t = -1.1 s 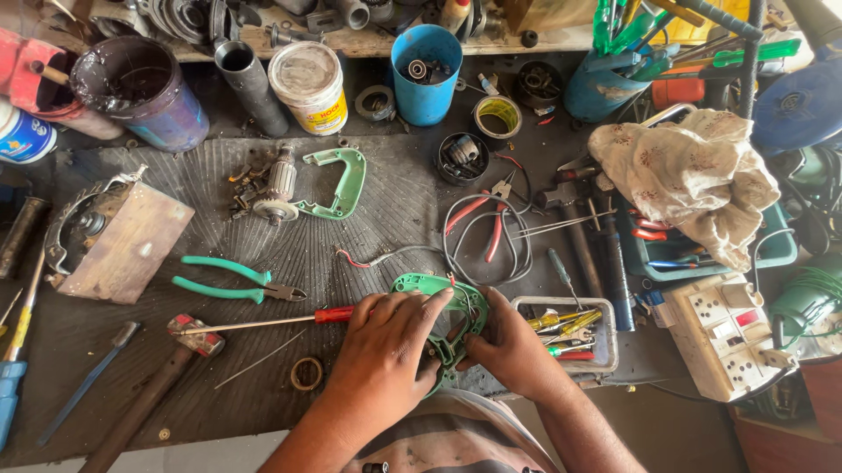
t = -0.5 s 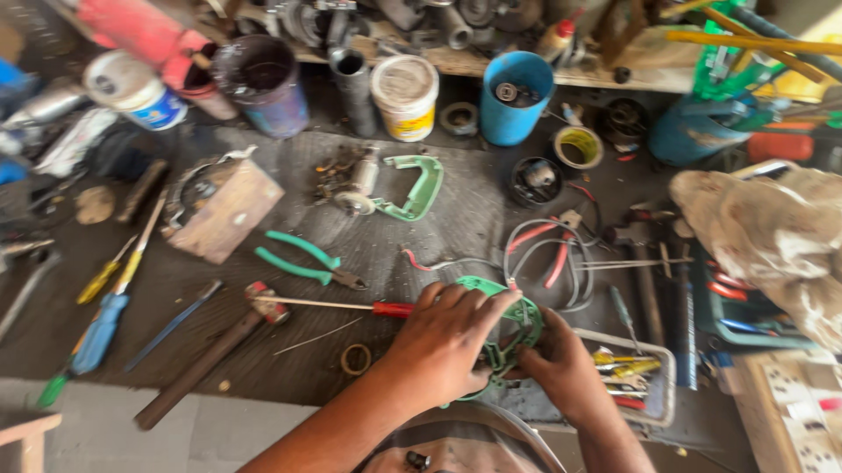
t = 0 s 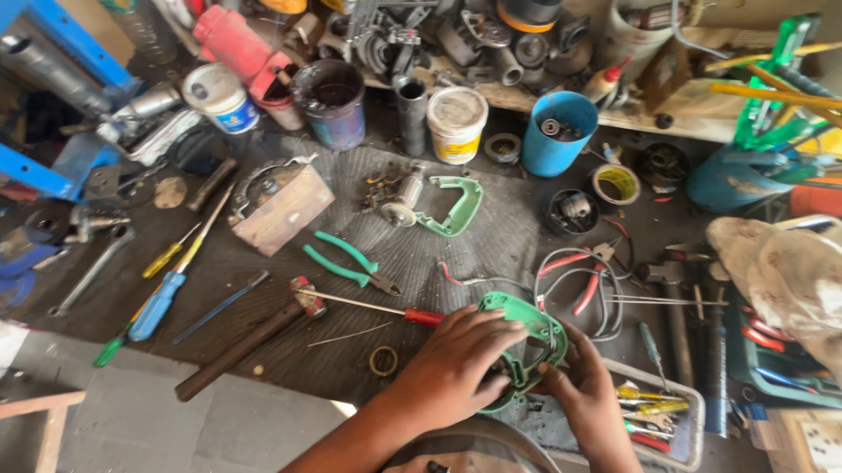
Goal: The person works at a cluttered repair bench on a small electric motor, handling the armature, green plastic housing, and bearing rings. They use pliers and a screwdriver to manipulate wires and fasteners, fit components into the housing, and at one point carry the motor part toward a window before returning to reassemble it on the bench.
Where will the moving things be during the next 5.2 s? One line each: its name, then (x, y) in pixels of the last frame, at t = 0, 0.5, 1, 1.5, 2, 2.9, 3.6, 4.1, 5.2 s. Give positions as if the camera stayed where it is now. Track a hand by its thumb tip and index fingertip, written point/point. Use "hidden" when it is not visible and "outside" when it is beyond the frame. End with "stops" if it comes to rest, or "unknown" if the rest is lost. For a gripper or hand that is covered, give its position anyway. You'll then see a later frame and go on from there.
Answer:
green plastic motor housing: (518, 348) (502, 353) (503, 348) (503, 347) (504, 347) (480, 444) (513, 358) (512, 349) (521, 341)
small brown ring: (383, 360) (383, 360) (383, 360) (383, 360) (383, 360) (383, 360) (342, 322) (256, 289) (249, 288)
left hand: (501, 381)/(520, 329) (451, 403)/(462, 368) (437, 398)/(455, 358) (370, 389)/(380, 358) (334, 396)/(346, 371) (365, 444)/(393, 411) (349, 360)/(355, 339) (280, 310)/(283, 287) (255, 306)/(239, 278)
right hand: (546, 366)/(558, 323) (531, 386)/(558, 338) (534, 390)/(573, 353) (475, 382)/(521, 335) (464, 373)/(506, 330) (438, 451)/(469, 458) (461, 380)/(514, 343) (455, 363)/(508, 325) (471, 359)/(519, 323)

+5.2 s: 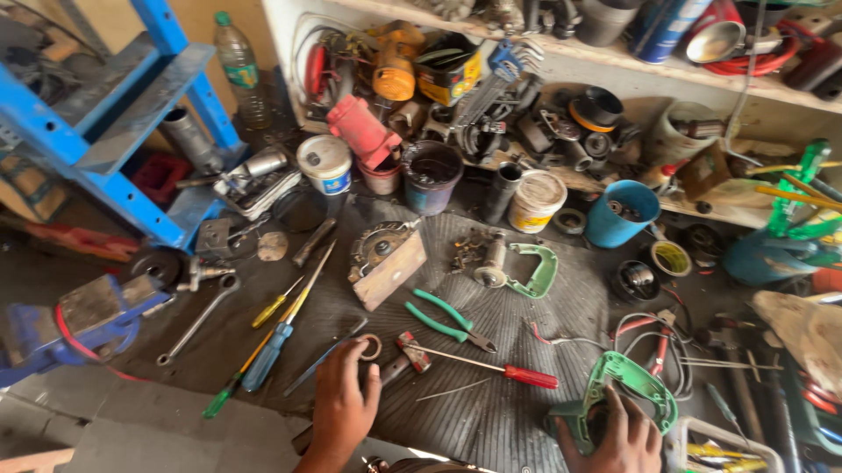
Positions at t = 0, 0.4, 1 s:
left hand: (375, 365)/(365, 338) (375, 376)/(377, 363) (382, 384)/(384, 373)

